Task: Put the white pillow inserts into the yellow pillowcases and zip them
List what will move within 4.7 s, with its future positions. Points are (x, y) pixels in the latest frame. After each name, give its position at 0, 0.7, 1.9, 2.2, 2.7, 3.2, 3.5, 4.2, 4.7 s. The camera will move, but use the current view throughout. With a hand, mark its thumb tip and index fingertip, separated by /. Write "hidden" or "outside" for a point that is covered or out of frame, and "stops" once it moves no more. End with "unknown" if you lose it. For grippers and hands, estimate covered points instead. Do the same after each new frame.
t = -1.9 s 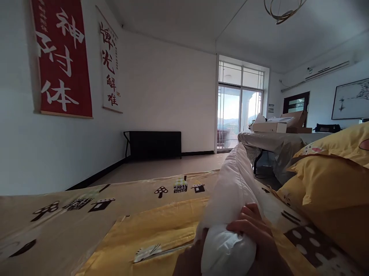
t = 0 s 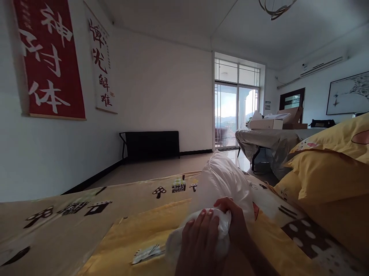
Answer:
white pillow insert: (216, 199) (213, 200) (211, 202) (211, 199) (210, 201) (212, 200) (213, 199) (189, 209) (173, 216)
left hand: (222, 245)/(220, 219) (196, 230)/(197, 227) (188, 224)/(192, 220) (193, 229)/(199, 224) (198, 239)/(202, 225) unknown
right hand: (219, 212)/(215, 210) (215, 231)/(205, 225) (205, 226)/(201, 229) (204, 226)/(198, 229) (206, 222)/(199, 223) (207, 222)/(203, 222) (210, 220)/(207, 217) (203, 216)/(196, 199) (151, 209)/(154, 205)

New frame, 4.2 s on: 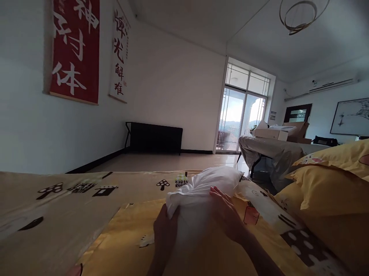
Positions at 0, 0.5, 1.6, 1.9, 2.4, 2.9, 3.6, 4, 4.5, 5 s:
white pillow insert: (201, 201) (180, 207) (177, 208) (191, 208) (219, 195) (224, 215) (226, 220) (222, 219) (220, 218) (230, 222)
left hand: (177, 205)/(176, 208) (149, 215)/(147, 220) (139, 225)/(137, 229) (154, 222)/(151, 222) (209, 221)/(184, 188) (165, 213)/(166, 214) (179, 217)/(177, 209) (173, 217)/(166, 222) (173, 217)/(166, 222) (186, 213)/(176, 220)
right hand: (214, 209)/(209, 192) (162, 197)/(163, 194) (152, 217)/(153, 213) (170, 212)/(174, 211) (213, 192)/(214, 193) (188, 207)/(192, 206) (187, 218)/(190, 216) (185, 251)/(179, 214) (192, 232)/(182, 208) (195, 234)/(195, 230)

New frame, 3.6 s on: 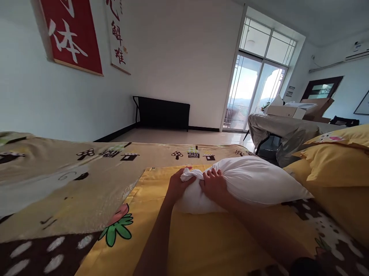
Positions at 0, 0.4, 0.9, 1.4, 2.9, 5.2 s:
white pillow insert: (236, 182) (234, 181) (231, 181) (241, 183) (254, 148) (250, 170)
yellow pillowcase: (196, 230) (196, 230) (196, 230) (196, 230) (193, 216) hidden
left hand: (196, 177)/(193, 172) (191, 177)/(185, 181) (191, 177)/(185, 181) (203, 174)/(194, 179) (217, 210)/(213, 203) unknown
right hand: (202, 179)/(204, 178) (203, 201)/(196, 175) (206, 189)/(196, 173) (209, 191)/(209, 188) (251, 136)/(265, 143) (232, 161)/(234, 163)

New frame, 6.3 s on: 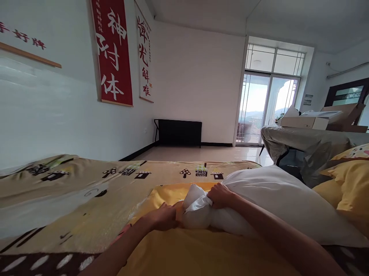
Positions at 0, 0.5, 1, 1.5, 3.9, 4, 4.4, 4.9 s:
white pillow insert: (262, 203) (263, 201) (263, 203) (261, 206) hidden (273, 235) (259, 232) (255, 216)
yellow pillowcase: (190, 245) (180, 248) (172, 246) (171, 234) (165, 234) (163, 238) (163, 237) (170, 230)
left hand: (178, 221)/(172, 225) (181, 206)/(171, 212) (171, 208)/(174, 207) (190, 189)/(187, 194) (216, 188)/(218, 184) (205, 188)/(208, 182) (186, 201)/(189, 203) (196, 174)/(195, 176)
right hand: (212, 203)/(212, 200) (207, 208)/(206, 203) (205, 212)/(204, 207) (196, 204)/(195, 199) unknown

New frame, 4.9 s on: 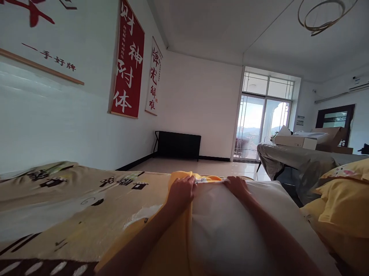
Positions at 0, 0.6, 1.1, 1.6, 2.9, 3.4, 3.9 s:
white pillow insert: (245, 226) (244, 216) (244, 215) (245, 212) (244, 205) stops
yellow pillowcase: (168, 234) (172, 211) (169, 227) (170, 226) (173, 239) (188, 244) (178, 242)
left hand: (195, 183)/(194, 186) (191, 221)/(188, 231) (189, 244)/(193, 249) (205, 239)/(210, 238) (166, 205)/(163, 207) (163, 212)/(159, 213) (161, 229)/(158, 234)
right hand: (225, 180)/(227, 184) (199, 242)/(198, 235) (198, 243)/(198, 230) (209, 226)/(204, 236) (197, 264)/(194, 251) (233, 218)/(238, 225) (213, 240)/(215, 241)

